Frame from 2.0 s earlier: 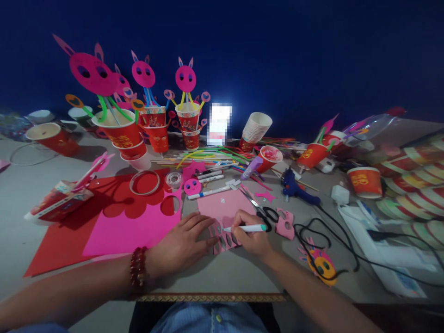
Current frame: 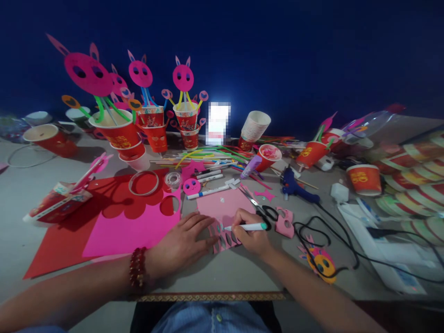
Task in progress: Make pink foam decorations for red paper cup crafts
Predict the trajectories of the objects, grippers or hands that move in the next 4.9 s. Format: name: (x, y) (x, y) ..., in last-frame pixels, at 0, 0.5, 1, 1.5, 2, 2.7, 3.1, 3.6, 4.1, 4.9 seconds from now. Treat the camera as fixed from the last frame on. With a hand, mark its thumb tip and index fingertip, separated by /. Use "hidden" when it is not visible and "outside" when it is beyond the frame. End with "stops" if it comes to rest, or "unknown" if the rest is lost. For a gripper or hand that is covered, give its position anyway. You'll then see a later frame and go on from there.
white marker with teal end: (247, 227) (247, 228) (245, 226) (247, 226) (247, 227) (246, 226) (247, 227) (252, 217) (269, 234) (276, 262)
teal marker cap: hidden hidden hidden hidden hidden hidden hidden hidden (194, 229) (221, 248)
left hand: (207, 246)/(220, 238) (207, 246)/(220, 238) (206, 246)/(220, 238) (207, 246)/(220, 238) (207, 246)/(220, 238) (206, 246)/(220, 238) (206, 245)/(221, 237) (206, 246)/(219, 238) (204, 227)/(206, 223) (227, 251)/(234, 236)
right hand: (235, 225)/(239, 232) (235, 226)/(239, 233) (234, 224)/(236, 230) (234, 224)/(237, 231) (234, 225)/(238, 232) (235, 224)/(237, 231) (234, 225)/(238, 232) (238, 212)/(240, 216) (253, 227)/(249, 227) (260, 268)/(251, 258)

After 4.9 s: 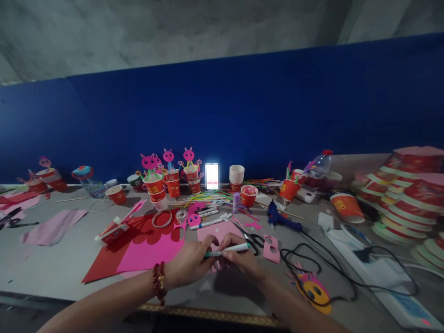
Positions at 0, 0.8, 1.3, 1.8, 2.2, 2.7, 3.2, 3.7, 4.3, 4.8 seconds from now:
white marker with teal end: (232, 249) (237, 245) (250, 236) (230, 215) (232, 216) (213, 215) (213, 215) (213, 215) hidden hidden
light pink foam sheet with cutouts: (221, 237) (221, 237) (221, 237) (221, 237) (221, 237) (219, 241) (220, 238) (220, 243) (199, 230) (203, 231)
teal marker cap: (207, 254) (220, 250) hidden hidden hidden hidden hidden hidden hidden hidden
left hand: (212, 257)/(217, 246) (223, 257)/(229, 243) (234, 243)/(242, 228) (199, 212)/(208, 208) (202, 219)/(210, 207) (195, 244)/(199, 247) (205, 238)/(214, 249) (214, 239)/(209, 251) (193, 235)/(193, 242) (196, 234)/(197, 240)
right hand: (222, 251)/(222, 252) (229, 247)/(231, 248) (238, 234)/(241, 238) (234, 222)/(231, 218) (237, 220)/(233, 218) (223, 267)/(216, 252) (231, 253)/(225, 254) (239, 255)/(239, 247) (249, 246)/(253, 242) (255, 242)/(254, 240)

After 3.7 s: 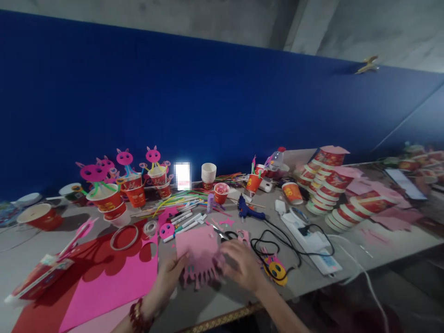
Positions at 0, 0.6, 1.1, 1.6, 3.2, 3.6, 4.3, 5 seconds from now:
light pink foam sheet with cutouts: (198, 252) (175, 244) (180, 245) (177, 246) (163, 234) (168, 233) (187, 246) (184, 250)
black-handled scissors: (221, 233) (221, 238) (221, 239) (223, 250) (208, 286) (206, 281) (205, 280) (205, 277)
left hand: (193, 253)/(188, 265) (170, 256)/(170, 261) (173, 255)/(174, 259) (170, 252)/(171, 250) (164, 238)/(166, 240) (169, 240)/(172, 242) (178, 255)/(181, 254) (177, 252)/(180, 258)
right hand: (220, 261)/(218, 253) (226, 245)/(229, 240) (231, 242)/(230, 240) (223, 259)/(222, 256) (206, 307)/(211, 302) (207, 304)/(209, 294) (207, 289)/(200, 298) (208, 295)/(205, 293)

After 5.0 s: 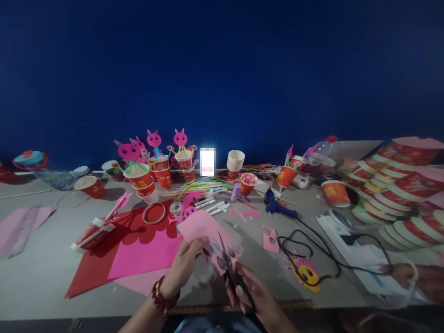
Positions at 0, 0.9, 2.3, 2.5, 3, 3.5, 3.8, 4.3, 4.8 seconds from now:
light pink foam sheet with cutouts: (210, 237) (214, 224) (215, 228) (215, 229) (215, 227) (215, 228) (216, 229) stops
left hand: (203, 237)/(205, 243) (202, 235)/(206, 237) (206, 236)/(211, 236) (204, 236)/(208, 237) (204, 237)/(209, 238) (204, 237)/(210, 239) (205, 236)/(213, 241) (205, 235)/(211, 240) (210, 233)/(218, 241)
right hand: (234, 286)/(228, 280) (231, 290)/(229, 282) (230, 295)/(227, 283) (232, 296)/(228, 284) (232, 293)/(230, 285) (228, 288)/(231, 285) (231, 292)/(232, 285) (228, 291)/(233, 283) (227, 286)/(236, 285)

